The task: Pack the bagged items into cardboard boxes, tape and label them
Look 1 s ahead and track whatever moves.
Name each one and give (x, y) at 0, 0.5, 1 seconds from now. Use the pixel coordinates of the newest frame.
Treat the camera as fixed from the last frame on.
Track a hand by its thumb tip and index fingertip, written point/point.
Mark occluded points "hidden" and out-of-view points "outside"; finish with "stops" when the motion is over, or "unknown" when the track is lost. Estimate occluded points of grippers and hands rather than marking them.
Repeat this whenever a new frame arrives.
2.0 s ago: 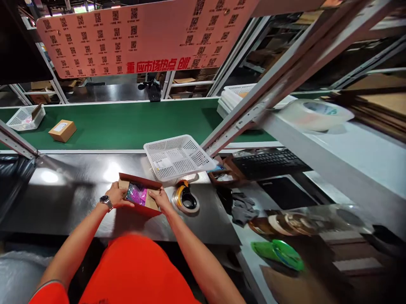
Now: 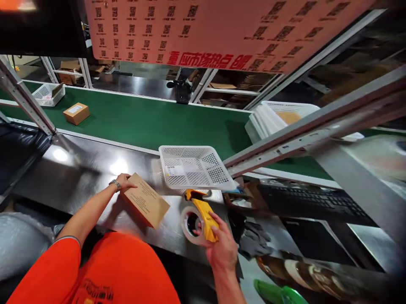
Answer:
yellow tape dispenser: (199, 220) (157, 199) (152, 200)
left hand: (136, 188)/(134, 183) (134, 176)/(134, 175) (141, 181)/(138, 187)
right hand: (205, 220)/(204, 212) (167, 195)/(162, 193) (156, 205)/(155, 200)

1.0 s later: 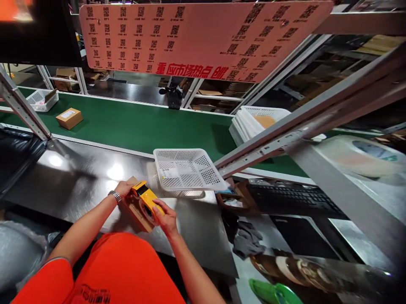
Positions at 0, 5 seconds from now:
brown cardboard box: (138, 208) (127, 176)
yellow tape dispenser: (147, 202) (176, 216)
white shipping label: (173, 171) (140, 199)
left hand: (137, 183)/(134, 189) (143, 211)/(142, 216)
right hand: (152, 206)/(150, 201) (143, 210)/(139, 213)

